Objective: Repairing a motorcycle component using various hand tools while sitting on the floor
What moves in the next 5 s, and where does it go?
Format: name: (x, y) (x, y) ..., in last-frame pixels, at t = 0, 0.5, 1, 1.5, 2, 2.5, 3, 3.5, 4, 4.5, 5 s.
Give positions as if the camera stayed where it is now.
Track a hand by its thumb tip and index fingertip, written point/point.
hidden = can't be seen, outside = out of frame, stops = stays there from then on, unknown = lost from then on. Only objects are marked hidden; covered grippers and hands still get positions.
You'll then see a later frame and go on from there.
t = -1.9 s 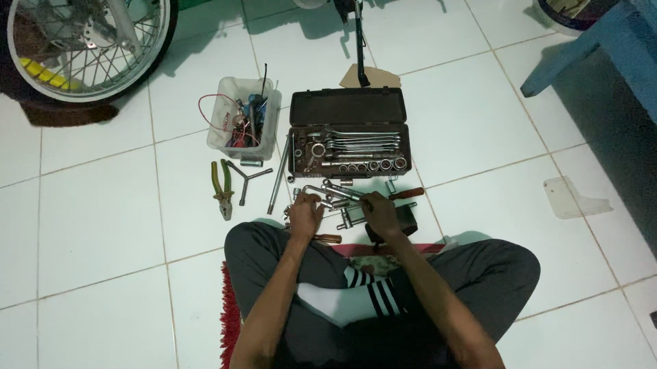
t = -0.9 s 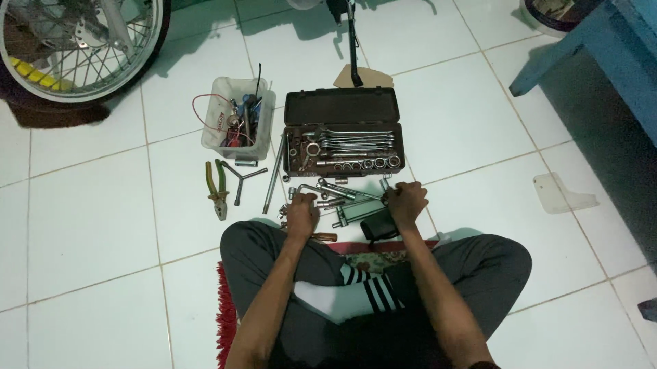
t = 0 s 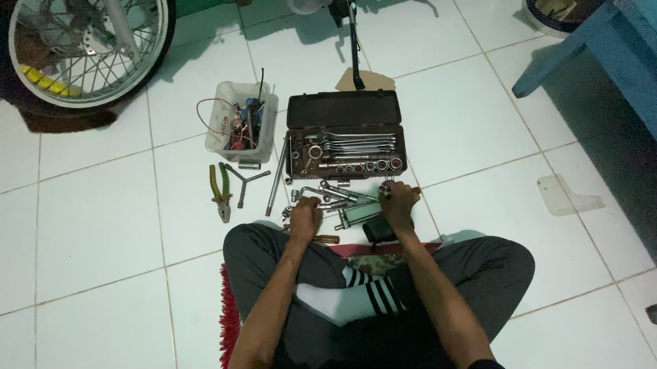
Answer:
dark grey folded sandpaper sheet: (378, 230) (378, 230) (378, 230) (378, 230) (378, 230) (378, 230) (378, 230) (365, 208) (319, 211) (314, 214) (344, 213)
chrome socket: (385, 190) (383, 190) (377, 191) (371, 192) (357, 196) (341, 205) (340, 204) (337, 203) (321, 198) (308, 197) (322, 212)
left hand: (318, 209)/(319, 202) (318, 210)/(319, 202) (311, 204)/(313, 195) (319, 207)/(324, 202) (346, 210)/(343, 194) (341, 211)/(339, 201) (340, 211)/(341, 199) (336, 208)/(329, 195) (320, 201)/(315, 194) (308, 199)/(299, 195) (331, 211)/(327, 201)
right hand: (382, 194)/(385, 186) (381, 194)/(383, 183) (376, 193)/(380, 181) (368, 194)/(370, 185) (351, 199)/(356, 188) (349, 203)/(350, 199) (401, 213)/(406, 206) (390, 209)/(396, 197) (347, 235)/(357, 220) (350, 225)/(353, 223) (371, 212)/(376, 198)

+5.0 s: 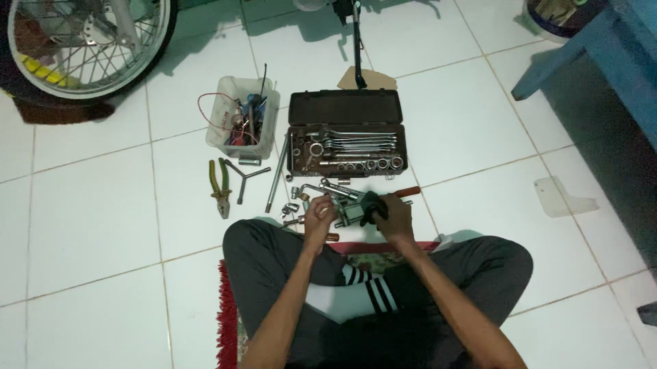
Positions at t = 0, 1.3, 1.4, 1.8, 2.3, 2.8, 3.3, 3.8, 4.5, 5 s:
dark grey folded sandpaper sheet: (374, 206) (387, 191) (382, 197) (381, 195) (379, 201) (373, 202) (380, 195) (377, 199) (388, 197) (386, 194)
chrome socket: (324, 210) (345, 205) (341, 205) (343, 204) (338, 202) (337, 203) (344, 207) stops
left hand: (334, 209)/(329, 200) (347, 210)/(341, 199) (342, 207)/(336, 198) (348, 211)/(340, 200) (336, 207)/(333, 195) (338, 209)/(332, 196) (349, 212)/(343, 201) stops
right hand: (374, 211)/(379, 197) (358, 208)/(361, 196) (356, 213)/(357, 202) (354, 210)/(355, 199) (348, 212)/(349, 197) (350, 215)/(353, 200) (356, 212)/(358, 199) stops

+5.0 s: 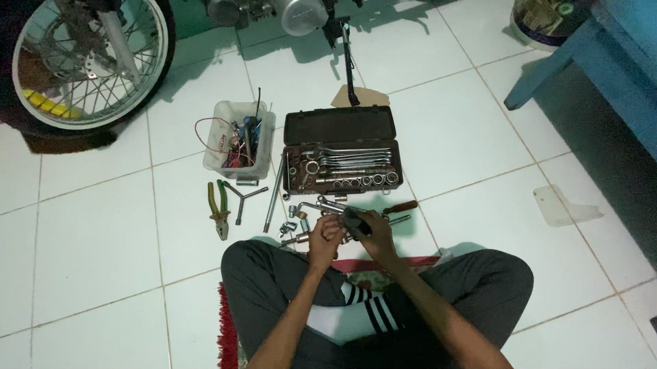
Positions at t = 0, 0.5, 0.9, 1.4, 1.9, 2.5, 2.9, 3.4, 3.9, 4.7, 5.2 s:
right hand: (352, 228)/(354, 218) (350, 229)/(348, 224) (356, 235)/(355, 233) (354, 225)/(359, 212) (352, 231)/(353, 214) (354, 228)/(352, 212) (353, 231)/(352, 213) (349, 226)/(346, 216) (351, 231)/(347, 217) (366, 218)/(367, 206) (353, 226)/(357, 211)

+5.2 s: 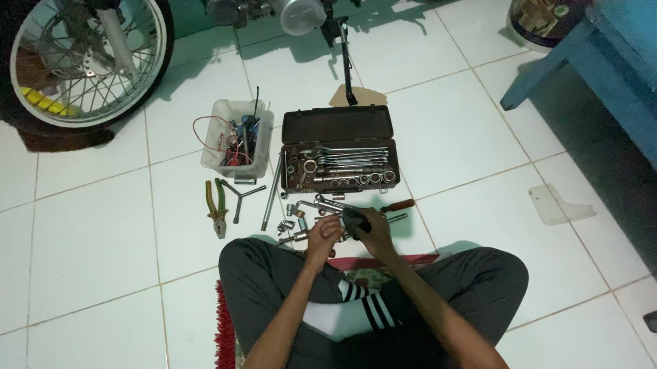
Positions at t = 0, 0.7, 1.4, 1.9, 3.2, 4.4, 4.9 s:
dark grey folded sandpaper sheet: (355, 221) (353, 222) (357, 193) (362, 201) (346, 181) (354, 170) (350, 174)
chrome socket: (340, 222) (337, 222) (341, 193) (344, 192) (325, 171) (320, 166) (330, 170)
left hand: (345, 229)/(337, 216) (340, 229)/(335, 215) (344, 201)/(336, 186) (344, 200)/(337, 187) (328, 176)/(319, 164) (323, 174)/(316, 155) (334, 180)/(325, 162)
right hand: (352, 226)/(355, 211) (352, 227)/(350, 213) (357, 196)/(360, 179) (357, 205)/(362, 188) (344, 185)/(347, 169) (356, 170)/(365, 155) (344, 176)/(348, 158)

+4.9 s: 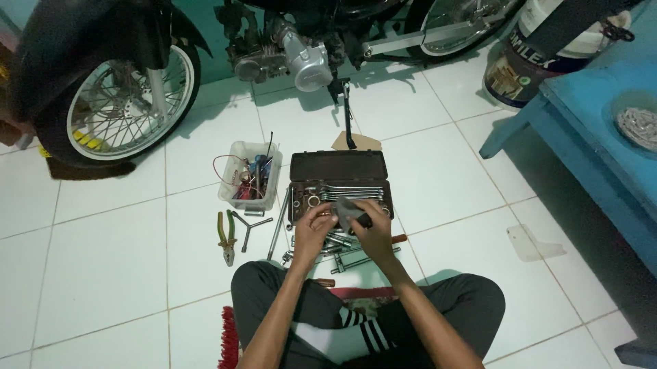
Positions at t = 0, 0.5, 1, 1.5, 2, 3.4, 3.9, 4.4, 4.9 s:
dark grey folded sandpaper sheet: (351, 214) (347, 217) (346, 220) (348, 222) (356, 208) (340, 215) (350, 213) (362, 270) (370, 267)
chrome socket: (334, 210) (331, 213) (327, 212) (330, 216) (331, 216) (328, 211) (329, 211) (329, 217) (349, 213)
left hand: (338, 219)/(330, 203) (335, 212)/(328, 200) (327, 216)/(321, 205) (336, 226)/(328, 210) (334, 223)/(331, 207) (332, 218)/(327, 206) (330, 216)/(323, 205) (331, 217)/(325, 209) (350, 218)/(353, 212)
right hand: (346, 216)/(350, 202) (341, 221)/(346, 206) (341, 222)/(349, 208) (348, 226)/(345, 210) (358, 209)/(359, 193) (344, 219)/(337, 206) (349, 216)/(351, 202) (365, 272)/(357, 259) (363, 210)/(362, 206)

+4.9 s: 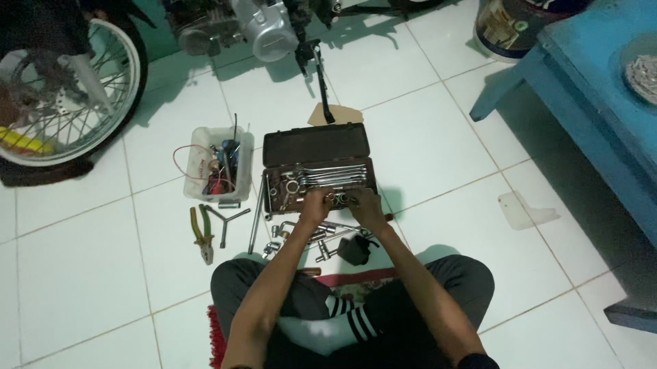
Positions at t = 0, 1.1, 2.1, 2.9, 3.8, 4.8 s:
left hand: (332, 200)/(336, 194) (329, 204)/(328, 203) (311, 206)/(316, 203) (303, 199)/(303, 197) (283, 193)/(286, 191) (295, 203)/(297, 199)
right hand: (344, 194)/(342, 189) (341, 197)/(336, 192) (338, 208)/(325, 199) (332, 197)/(331, 206) (298, 209)/(309, 210) (305, 196)/(313, 203)

